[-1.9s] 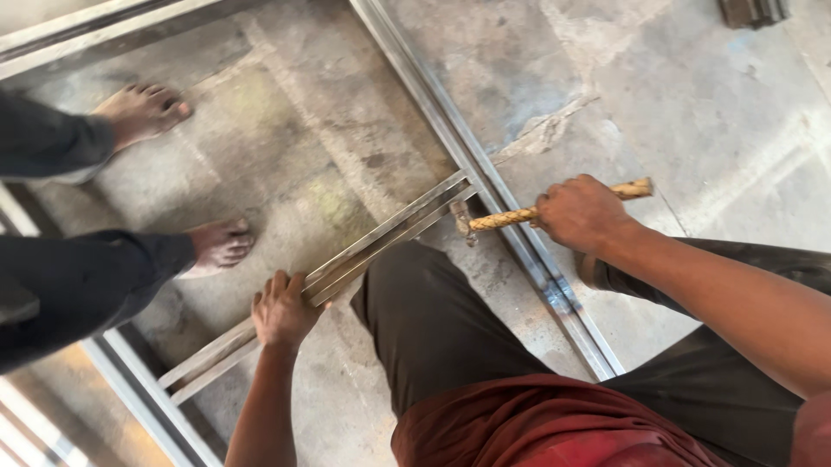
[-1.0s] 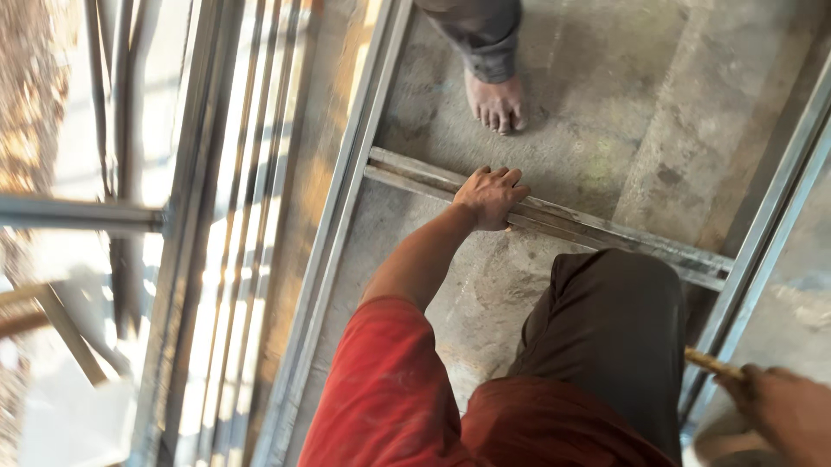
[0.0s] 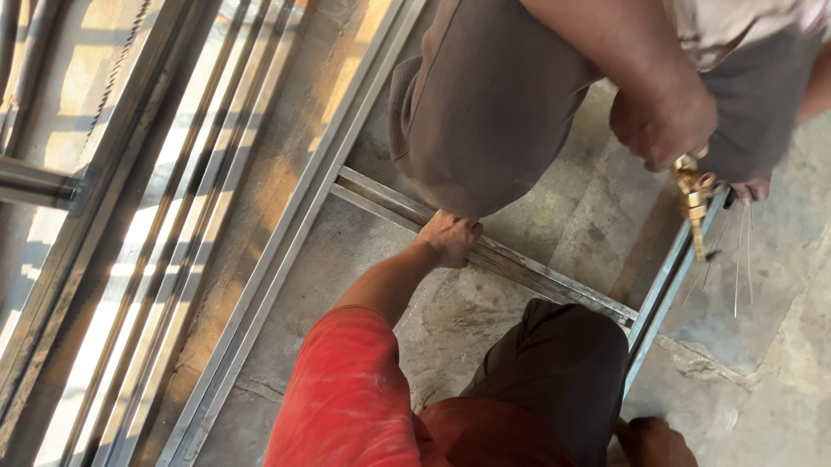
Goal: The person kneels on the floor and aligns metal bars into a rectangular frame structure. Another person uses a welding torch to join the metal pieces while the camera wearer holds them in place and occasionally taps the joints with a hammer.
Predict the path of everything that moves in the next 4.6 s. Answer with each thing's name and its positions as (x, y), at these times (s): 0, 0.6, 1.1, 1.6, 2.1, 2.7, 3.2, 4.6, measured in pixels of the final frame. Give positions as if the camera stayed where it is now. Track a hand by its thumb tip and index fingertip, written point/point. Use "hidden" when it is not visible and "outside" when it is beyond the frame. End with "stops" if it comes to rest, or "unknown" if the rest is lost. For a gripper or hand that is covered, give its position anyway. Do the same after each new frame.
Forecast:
hammer with worn wooden handle: hidden outside (586, 424) (588, 415) (607, 395) (592, 407) (638, 392) (552, 372)
left hand: (462, 257)/(473, 233) (464, 263)/(465, 235) (556, 310)/(577, 275) (568, 316)/(584, 285) stops
right hand: (621, 435)/(615, 427) (610, 437)/(611, 450) (583, 412)/(579, 403) (605, 398)/(599, 402) (627, 375)/(625, 379) (619, 394)/(626, 384) (664, 379)/(684, 370) (576, 371)/(582, 370)

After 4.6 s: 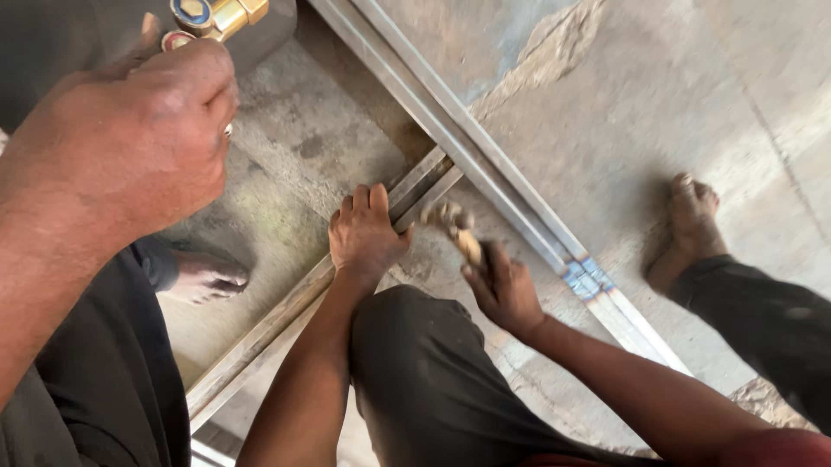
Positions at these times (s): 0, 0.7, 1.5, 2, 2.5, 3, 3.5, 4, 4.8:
hammer with worn wooden handle: (478, 257) (508, 295) stops
right hand: (470, 268)/(480, 247) (486, 252)/(523, 195) (501, 235)/(540, 174) (512, 228)/(537, 177) (512, 228)/(536, 178) (510, 229)/(535, 189) (511, 235)/(534, 191) stops

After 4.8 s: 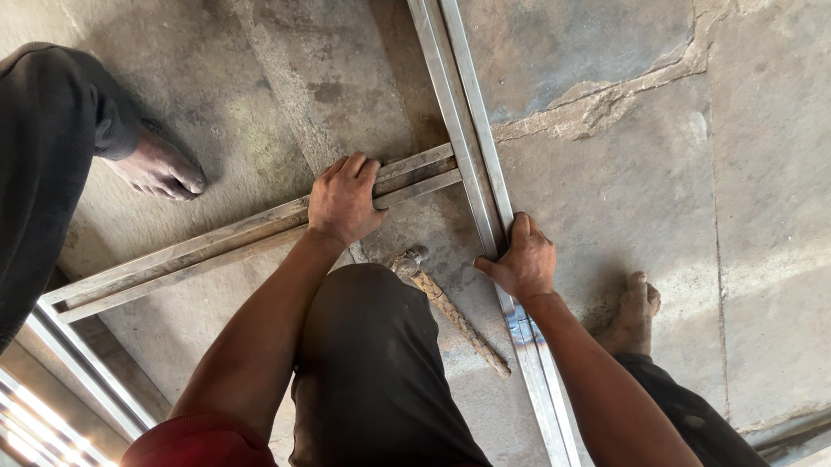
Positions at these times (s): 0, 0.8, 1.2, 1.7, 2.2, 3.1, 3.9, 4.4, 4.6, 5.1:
left hand: (384, 208)/(375, 165) (384, 209)/(376, 166) (384, 210)/(377, 165) (385, 209)/(377, 165) (388, 209)/(377, 166) (295, 214)/(329, 177) (390, 199)/(375, 174) (388, 208)/(374, 171) (386, 206)/(372, 160) (376, 204)/(368, 161)

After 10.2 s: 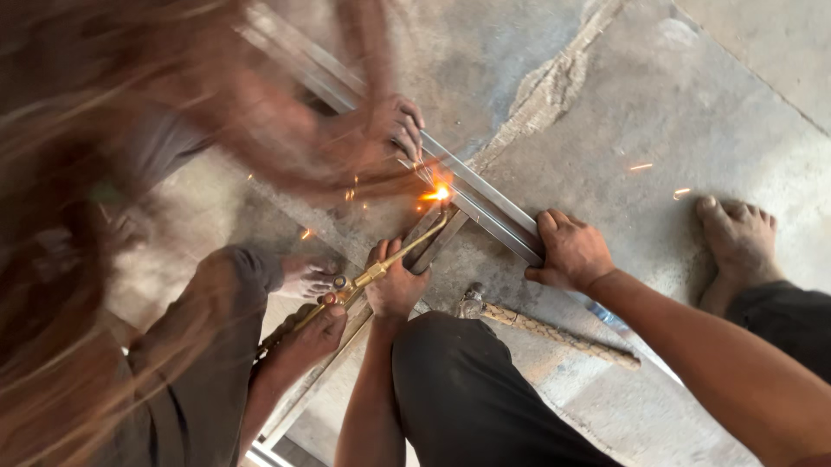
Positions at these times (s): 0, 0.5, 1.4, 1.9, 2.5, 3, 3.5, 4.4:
left hand: (426, 265)/(402, 239) (429, 267)/(401, 238) (428, 265)/(399, 237) (434, 262)/(403, 233) (422, 242)/(407, 223) (373, 281)/(361, 262) (346, 361)/(303, 360) (320, 362)/(303, 363)
right hand: (527, 274)/(545, 228) (529, 274)/(545, 222) (527, 271)/(544, 223) (529, 268)/(546, 221) (534, 255)/(547, 206) (541, 240)/(558, 187) (548, 237)/(565, 194) (549, 229)/(567, 181)

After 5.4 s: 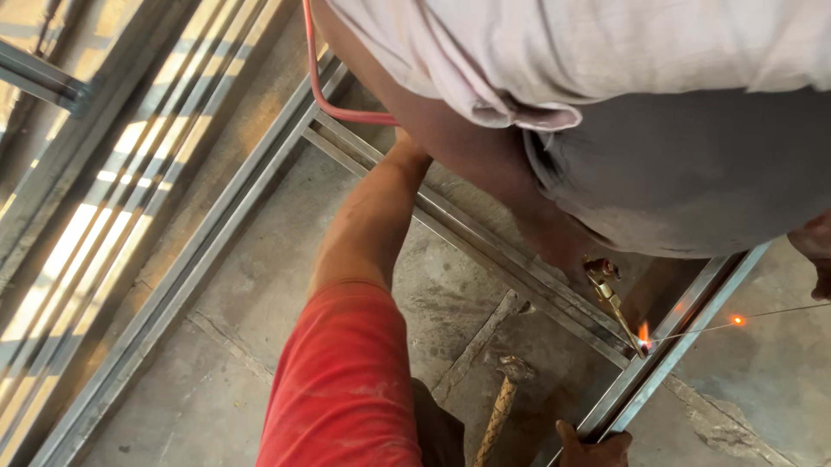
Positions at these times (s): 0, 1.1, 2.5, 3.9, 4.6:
hammer with worn wooden handle: (499, 413) (499, 413) (499, 413) (499, 413) (445, 373)
left hand: (455, 111)/(444, 79) (453, 138)/(438, 103) (514, 302)/(546, 260) (407, 405)/(384, 375) (273, 227)/(227, 175)
right hand: (560, 426)/(600, 433) (559, 423)/(603, 432) (547, 414)/(594, 427) (570, 409)/(634, 432) (452, 344)/(458, 350)

